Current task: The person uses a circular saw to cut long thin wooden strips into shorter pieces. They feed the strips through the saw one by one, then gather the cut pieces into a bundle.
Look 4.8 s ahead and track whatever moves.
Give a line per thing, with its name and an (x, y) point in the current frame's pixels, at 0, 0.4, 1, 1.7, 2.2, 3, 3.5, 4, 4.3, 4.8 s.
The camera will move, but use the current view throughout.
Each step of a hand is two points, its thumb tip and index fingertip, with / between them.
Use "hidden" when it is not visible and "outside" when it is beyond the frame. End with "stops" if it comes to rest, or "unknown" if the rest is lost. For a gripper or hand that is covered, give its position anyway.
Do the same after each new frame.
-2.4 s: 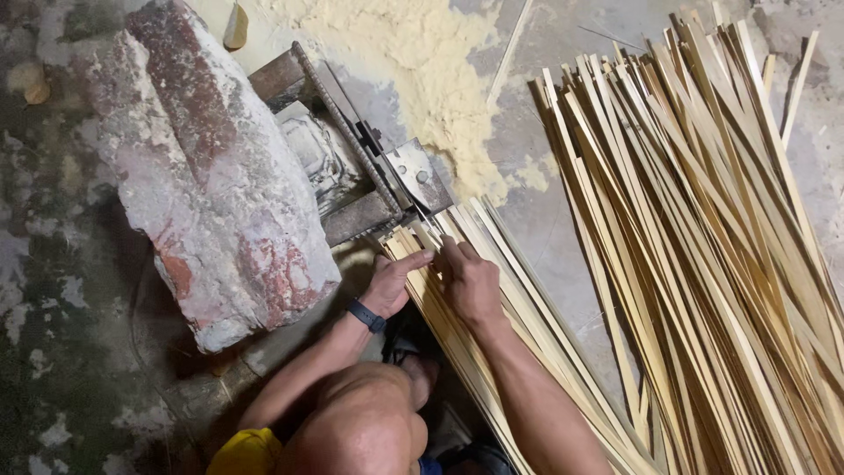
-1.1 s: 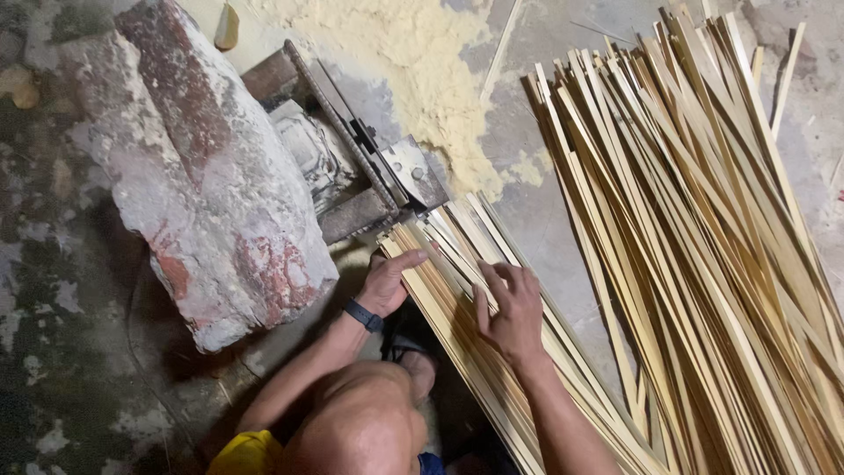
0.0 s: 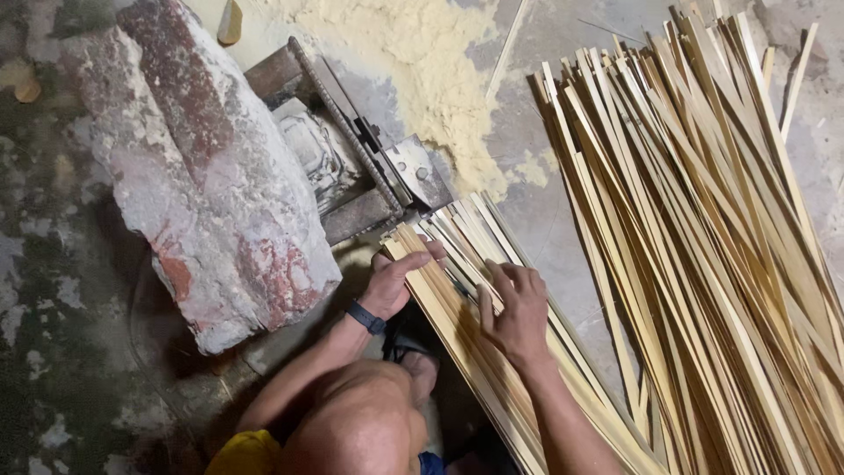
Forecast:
right hand: (481, 287)/(485, 264) (459, 305)/(458, 298) (476, 298)/(474, 276) (463, 282)/(455, 242) (471, 293)/(468, 283) (438, 259)/(443, 227) (476, 291)/(475, 274) (449, 267)/(441, 238) (475, 295)/(480, 275) (450, 261)/(442, 234)

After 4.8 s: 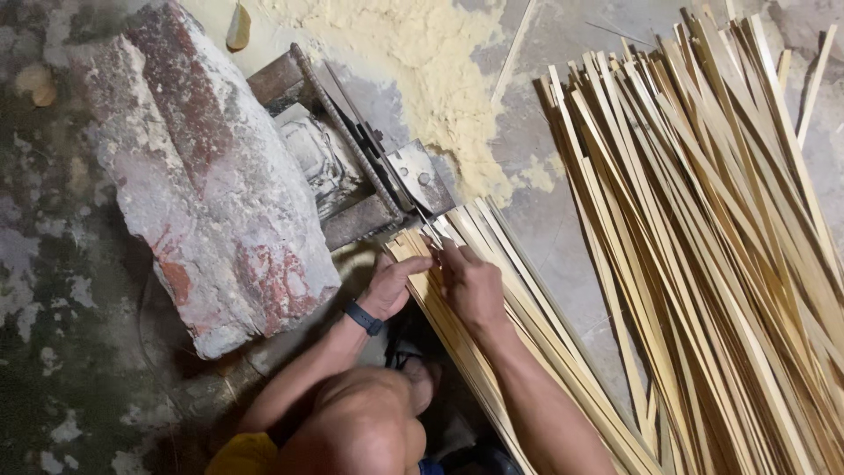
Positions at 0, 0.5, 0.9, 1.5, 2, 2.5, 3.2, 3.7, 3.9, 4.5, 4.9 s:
left hand: (427, 259)/(431, 242) (430, 260)/(432, 259) (433, 260)/(435, 253) (433, 259)/(434, 245) (431, 260)/(429, 258) (428, 257)/(431, 246) (432, 254)/(434, 254) (432, 263)/(434, 257) (438, 262)/(439, 255) (428, 252)/(428, 245) (441, 250)/(444, 244)
right hand: (452, 267)/(445, 240) (443, 272)/(443, 234) (483, 301)/(477, 297) (472, 296)/(465, 273) (468, 278)/(462, 249) (469, 289)/(471, 261) (455, 274)/(443, 232) (483, 290)/(483, 265) (470, 299)/(466, 284) (438, 263)/(441, 231) (471, 300)/(477, 275)

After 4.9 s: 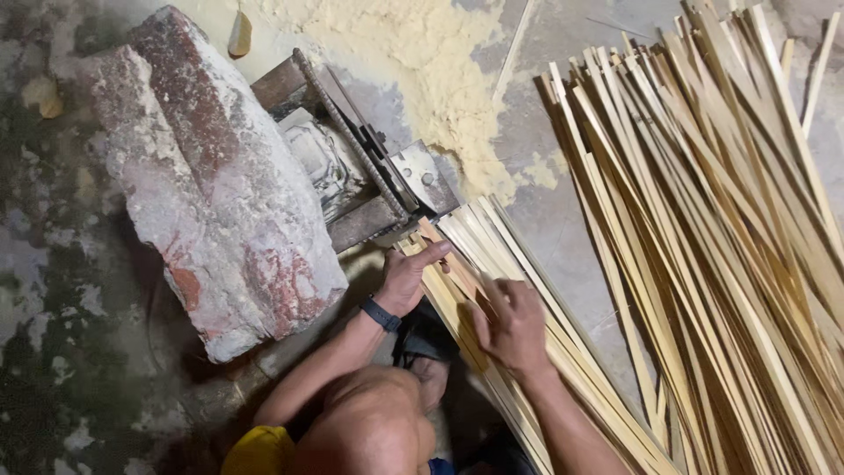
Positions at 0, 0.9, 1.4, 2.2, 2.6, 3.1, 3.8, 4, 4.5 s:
left hand: (445, 250)/(447, 243) (445, 259)/(440, 252) (434, 257)/(438, 248) (433, 255)/(438, 251) (434, 261)/(433, 253) (440, 260)/(438, 259) (430, 258)/(432, 248) (418, 256)/(424, 248) (427, 255)/(424, 243)
right hand: (476, 299)/(482, 273) (466, 306)/(474, 282) (476, 306)/(471, 278) (474, 298)/(479, 272) (445, 262)/(447, 244) (469, 305)/(472, 289) (470, 295)/(471, 285) (472, 295)/(475, 276) (439, 255)/(442, 233)

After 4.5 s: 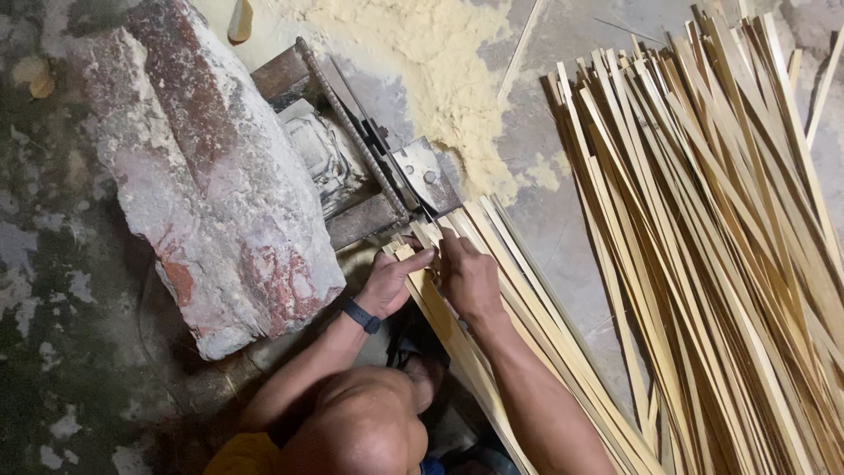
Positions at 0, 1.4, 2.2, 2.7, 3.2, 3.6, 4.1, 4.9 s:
left hand: (426, 255)/(424, 243) (445, 270)/(441, 272) (431, 261)/(429, 248) (431, 261)/(437, 254) (426, 259)/(438, 244) (438, 262)/(440, 251) (435, 267)/(433, 251) (435, 274)/(434, 250)
right hand: (439, 256)/(442, 233) (468, 303)/(470, 287) (439, 255)/(443, 237) (469, 293)/(463, 279) (450, 269)/(449, 254) (472, 300)/(470, 287) (447, 267)/(444, 233) (451, 259)/(445, 237)

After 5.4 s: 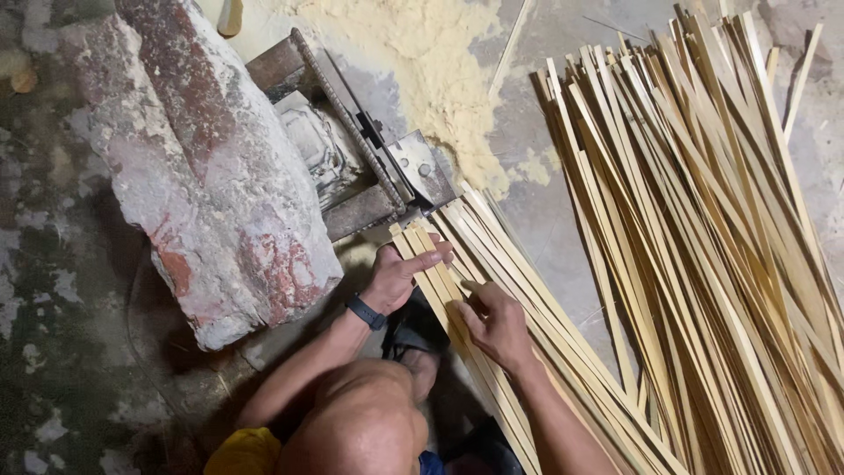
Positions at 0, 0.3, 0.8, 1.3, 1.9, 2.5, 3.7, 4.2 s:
right hand: (460, 299)/(468, 281) (456, 300)/(459, 288) (453, 255)/(448, 225) (466, 292)/(467, 281) (450, 258)/(445, 227) (468, 283)/(466, 265) (459, 266)/(455, 239) (471, 282)/(472, 260)

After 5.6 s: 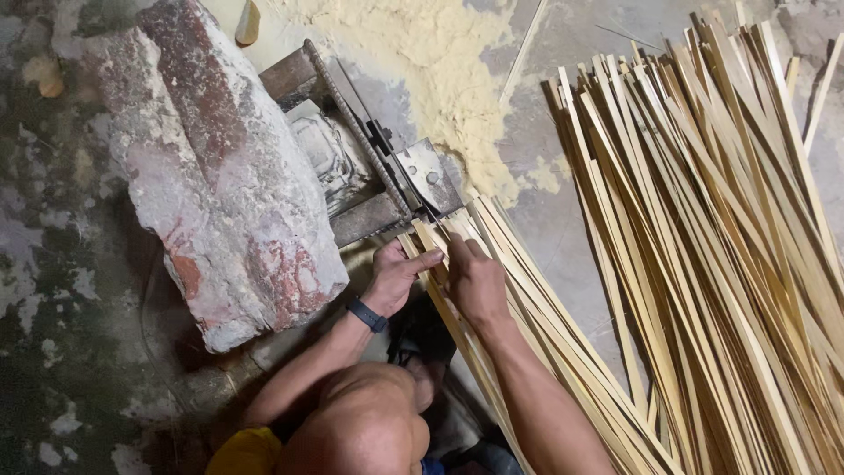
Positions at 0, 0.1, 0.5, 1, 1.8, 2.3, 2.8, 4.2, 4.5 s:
single thin wooden strip: hidden hidden hidden hidden hidden hidden hidden (500, 345) (538, 356)
left hand: (434, 258)/(430, 241) (434, 256)/(430, 241) (436, 253)/(440, 242) (432, 253)/(432, 245) (431, 260)/(429, 243) (430, 254)/(434, 242) (433, 255)/(432, 246) (432, 246)/(439, 242) (434, 251)/(426, 260)
right hand: (456, 260)/(448, 237) (454, 263)/(449, 236) (472, 299)/(469, 280) (456, 276)/(448, 245) (451, 270)/(445, 238) (462, 289)/(459, 266) (465, 277)/(462, 253) (453, 270)/(443, 240) (476, 286)/(473, 264)

